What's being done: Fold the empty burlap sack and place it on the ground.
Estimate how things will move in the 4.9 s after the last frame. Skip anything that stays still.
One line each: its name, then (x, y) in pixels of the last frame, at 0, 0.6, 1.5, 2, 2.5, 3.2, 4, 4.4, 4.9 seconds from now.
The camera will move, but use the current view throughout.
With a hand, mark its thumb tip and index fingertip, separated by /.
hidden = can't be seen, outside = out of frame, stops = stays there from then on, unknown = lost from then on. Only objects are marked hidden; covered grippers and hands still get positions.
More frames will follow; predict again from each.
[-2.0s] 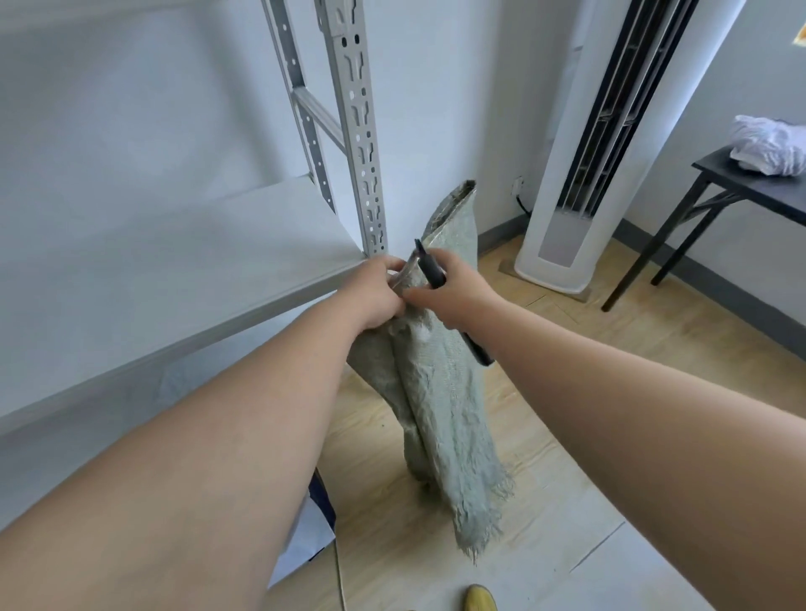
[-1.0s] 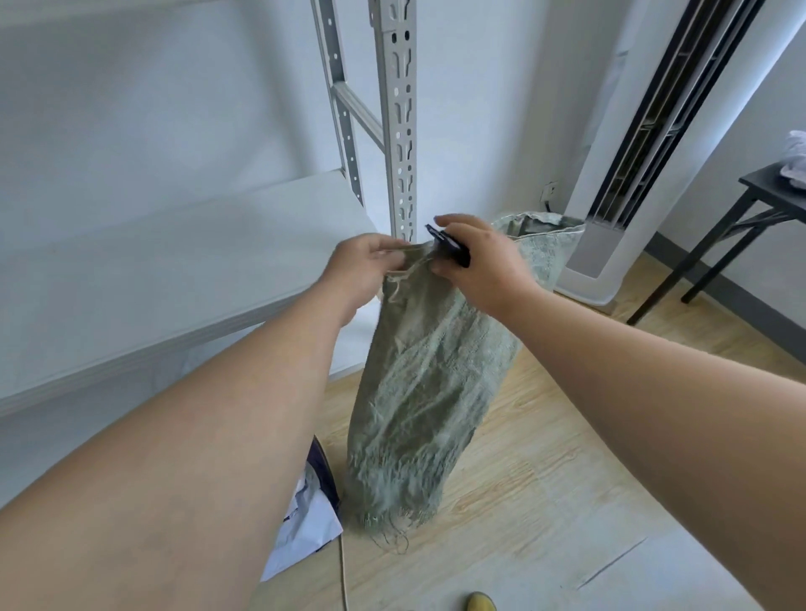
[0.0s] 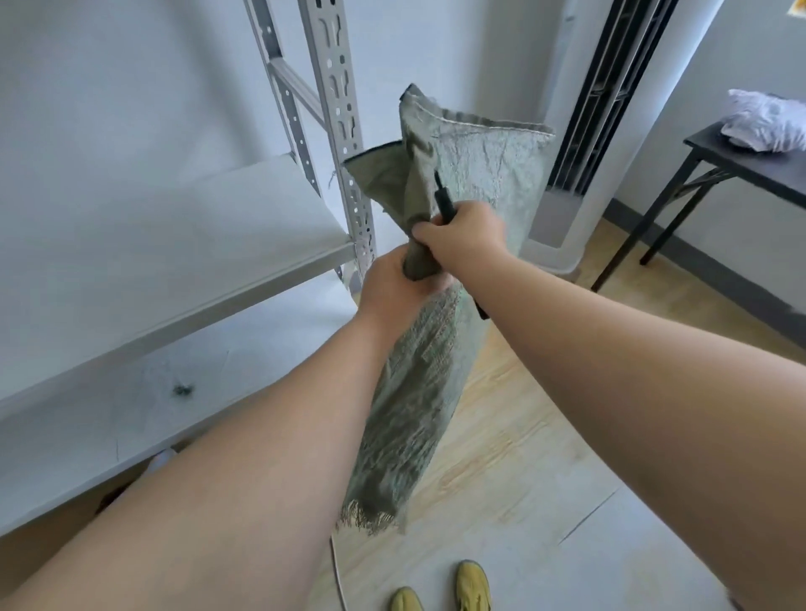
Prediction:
green woven sack: (435, 321) (405, 362) (462, 406) (468, 378) (559, 310) (531, 204) (464, 143) (463, 135) (485, 185)
black utility knife: (456, 239) (523, 360) (596, 394) (577, 323) (648, 251) (536, 150) (541, 189) (533, 173) (542, 155)
left hand: (450, 280)/(446, 263) (388, 285)/(389, 283) (392, 334)/(369, 296) (374, 282)/(382, 274) (563, 250)/(509, 242) (504, 215)/(484, 215) (427, 107)/(439, 103) (410, 100)/(427, 97) (449, 150)/(439, 171)
right hand: (417, 223)/(431, 235) (486, 323)/(503, 334) (579, 356)/(601, 361) (557, 349)/(569, 326) (615, 230)/(622, 239) (530, 122)/(537, 121) (515, 168)/(527, 176) (507, 149)/(517, 159) (521, 134)/(526, 141)

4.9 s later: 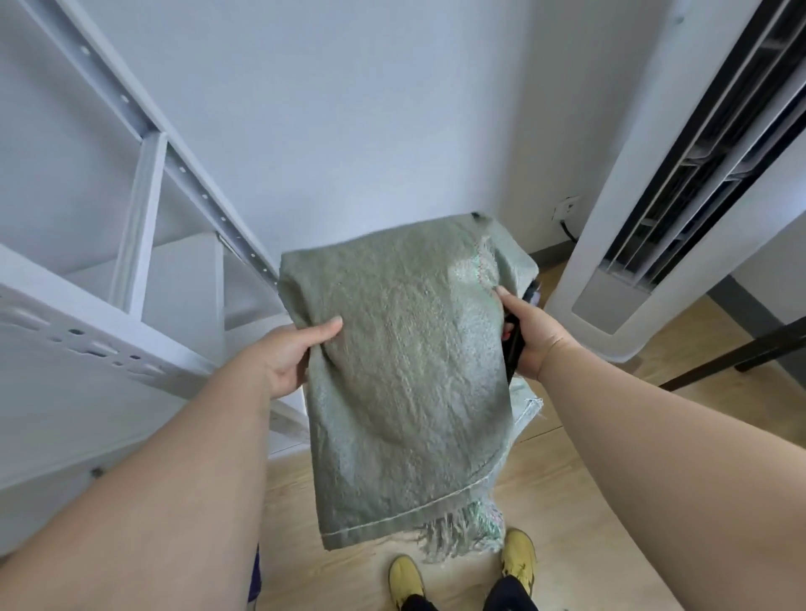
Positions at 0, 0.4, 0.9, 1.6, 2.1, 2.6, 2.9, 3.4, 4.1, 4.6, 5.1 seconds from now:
green woven sack: (405, 378) (429, 374) (420, 351) (416, 377) (387, 364) (408, 423) stops
black utility knife: (519, 334) (545, 347) (543, 317) (436, 357) (396, 331) (431, 375) (440, 369) (434, 360) (488, 330) (463, 350) (391, 386)
left hand: (346, 322)/(350, 330) (338, 332)/(290, 283) (329, 333)/(313, 325) (412, 360)/(409, 337) (354, 351)/(351, 321) (392, 403)/(393, 390) (401, 386)/(398, 375) (391, 377)/(386, 367) (394, 335)/(408, 339) (386, 354)/(398, 357) (380, 385)/(379, 390)
right hand: (493, 288)/(496, 305) (535, 299)/(539, 310) (532, 277)/(534, 288) (395, 331)/(410, 342) (371, 323)/(376, 319) (411, 373)/(412, 375) (411, 362)/(417, 366) (410, 358)/(414, 357) (467, 331)/(471, 328) (446, 349)/(447, 350) (372, 379)/(374, 384)

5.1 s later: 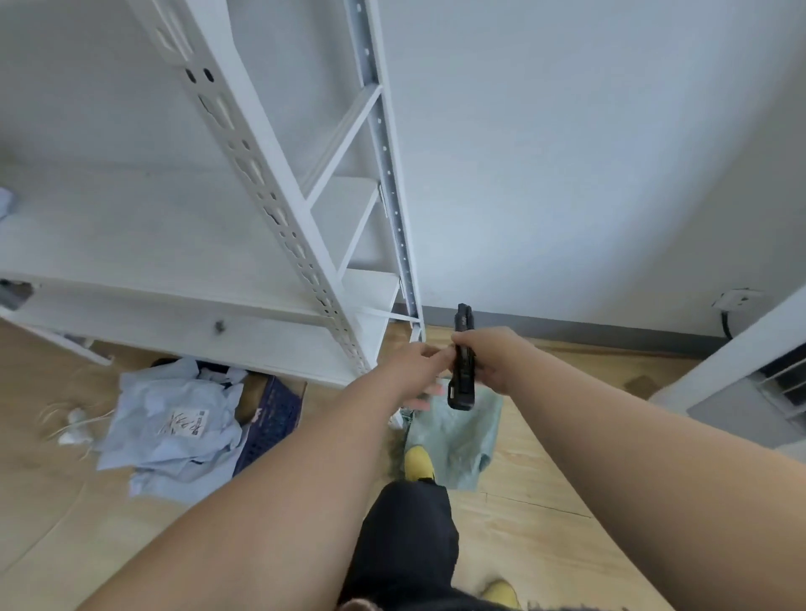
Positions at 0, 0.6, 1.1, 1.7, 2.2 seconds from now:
black utility knife: (463, 358) (317, 376) (254, 284) (286, 266) (277, 267)
left hand: (455, 350)/(451, 357) (319, 408)/(330, 400) (237, 323)/(248, 305) (221, 303)/(234, 278) (216, 309)/(234, 278)
right hand: (450, 344)/(450, 349) (310, 385)/(318, 368) (235, 304)/(269, 287) (283, 288)/(297, 279) (274, 310)/(284, 277)

